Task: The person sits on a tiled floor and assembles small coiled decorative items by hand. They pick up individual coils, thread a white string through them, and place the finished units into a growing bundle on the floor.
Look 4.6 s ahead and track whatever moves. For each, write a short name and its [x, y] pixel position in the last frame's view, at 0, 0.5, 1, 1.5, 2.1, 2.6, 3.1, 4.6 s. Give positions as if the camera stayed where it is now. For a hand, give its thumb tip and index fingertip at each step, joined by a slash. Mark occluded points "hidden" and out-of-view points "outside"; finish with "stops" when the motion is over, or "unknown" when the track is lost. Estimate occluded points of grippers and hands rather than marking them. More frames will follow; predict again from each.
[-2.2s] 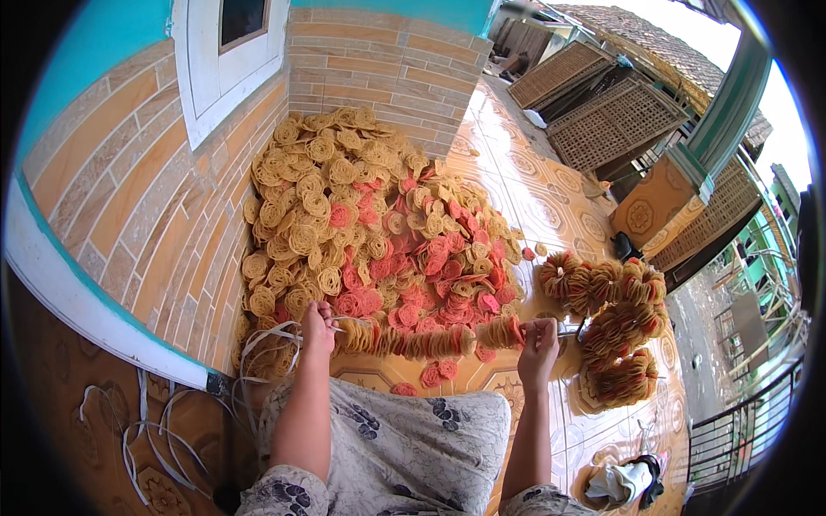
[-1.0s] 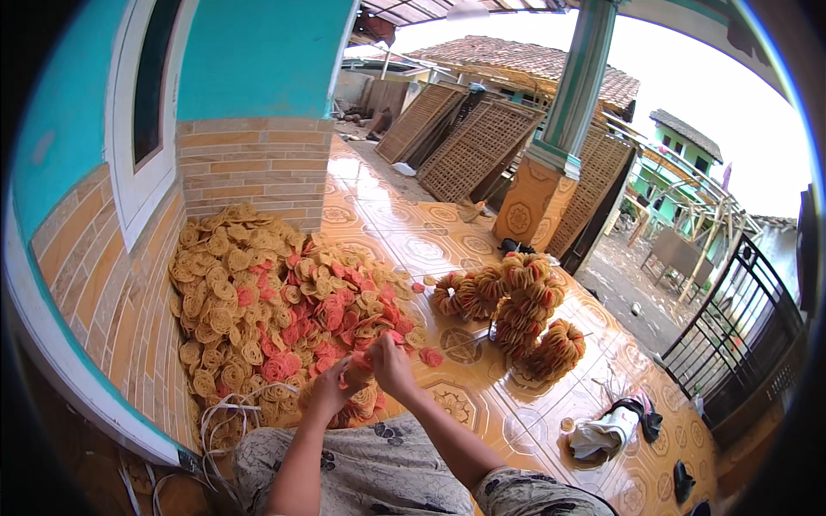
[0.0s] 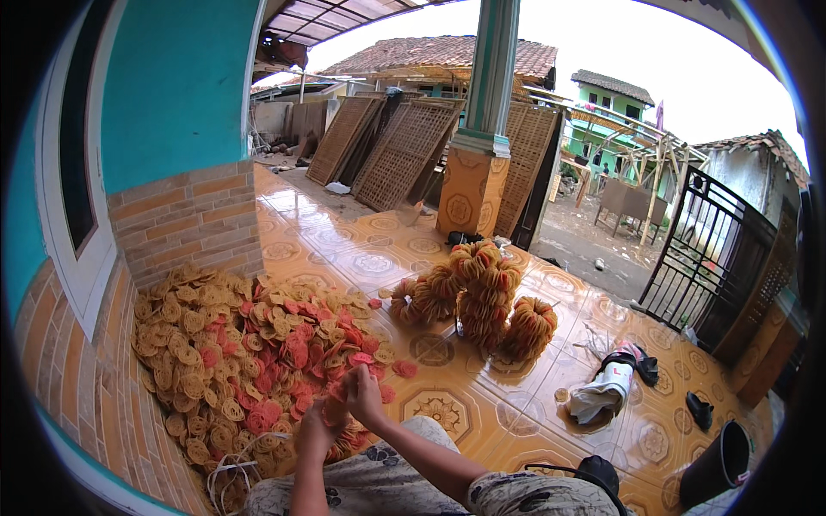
string of threaded yellow and red coils: [343, 428] [331, 425] [327, 421] [333, 417] [340, 421] [332, 420] [342, 421] [324, 431]
left hand: [347, 421]/[328, 399] [331, 410]/[319, 395] [327, 413]/[322, 407] [324, 406]/[316, 403] [331, 405]/[323, 404] [326, 406]/[321, 411] [326, 408]/[321, 410] [253, 456]/[256, 449]
right hand: [348, 377]/[351, 375] [320, 386]/[323, 383] [329, 382]/[332, 379] [354, 375]/[353, 380] [366, 380]/[364, 383] [340, 403]/[343, 402] [376, 382]/[382, 377] [385, 388]/[381, 390]

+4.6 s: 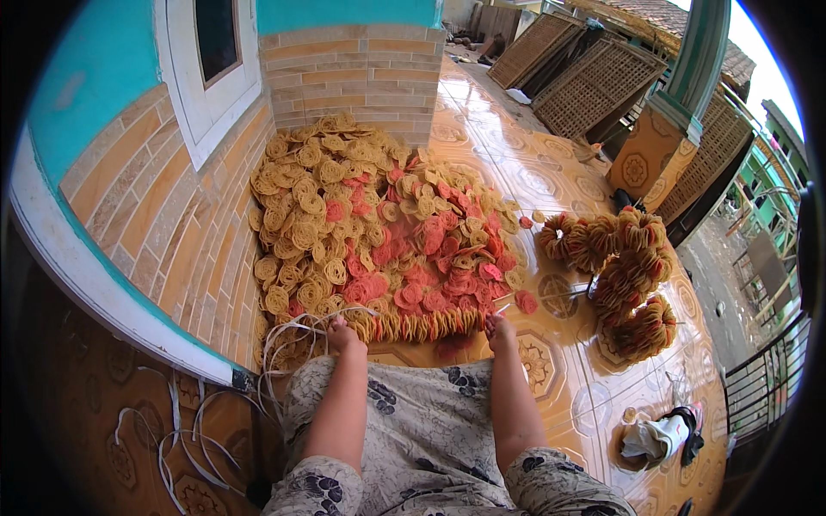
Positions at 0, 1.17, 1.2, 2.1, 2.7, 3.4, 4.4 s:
string of threaded yellow and red coils: [416, 326] [419, 327] [420, 326] [427, 348] [420, 349] [439, 330] [437, 320]
left hand: [331, 322]/[338, 316] [344, 317]/[345, 313] [343, 316]/[345, 313] [419, 313]/[419, 309] [425, 309]/[418, 316] [428, 315]/[424, 316] [413, 319]/[418, 320]
right hand: [495, 311]/[491, 311] [499, 314]/[495, 315] [500, 314]/[495, 315] [430, 318]/[433, 317] [427, 328]/[422, 322] [451, 296]/[451, 303] [461, 308]/[461, 313]

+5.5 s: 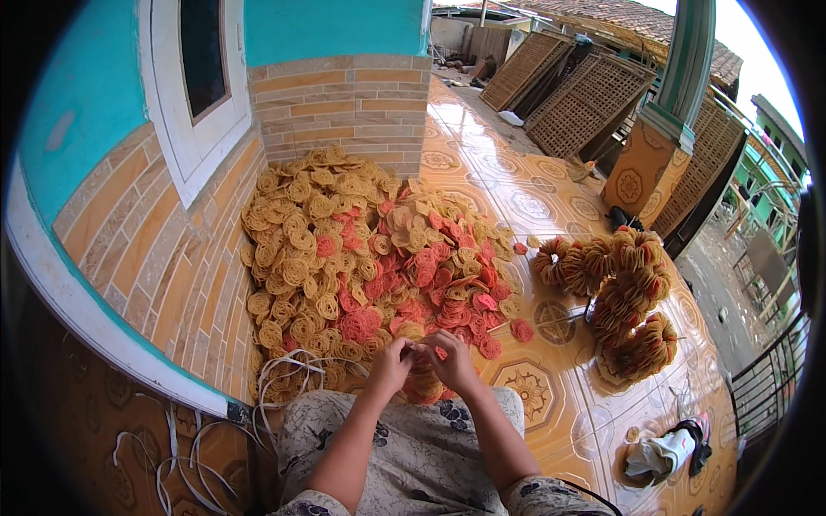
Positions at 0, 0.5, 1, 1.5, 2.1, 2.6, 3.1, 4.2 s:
string of threaded yellow and red coils: [421, 372] [412, 371] [408, 369] [416, 371] [417, 365] [357, 355] [397, 341] [612, 363]
left hand: [417, 351]/[412, 347] [410, 351]/[407, 351] [406, 355]/[401, 355] [414, 356]/[409, 358] [399, 360]/[391, 361] [337, 339]/[331, 346] [404, 311]/[398, 317] [290, 418]/[286, 416]
right hand: [425, 349]/[424, 345] [423, 351]/[423, 347] [417, 360]/[421, 356] [423, 354]/[426, 356] [447, 362]/[440, 355] [494, 360]/[491, 353] [486, 337]/[456, 339] outside/[601, 499]

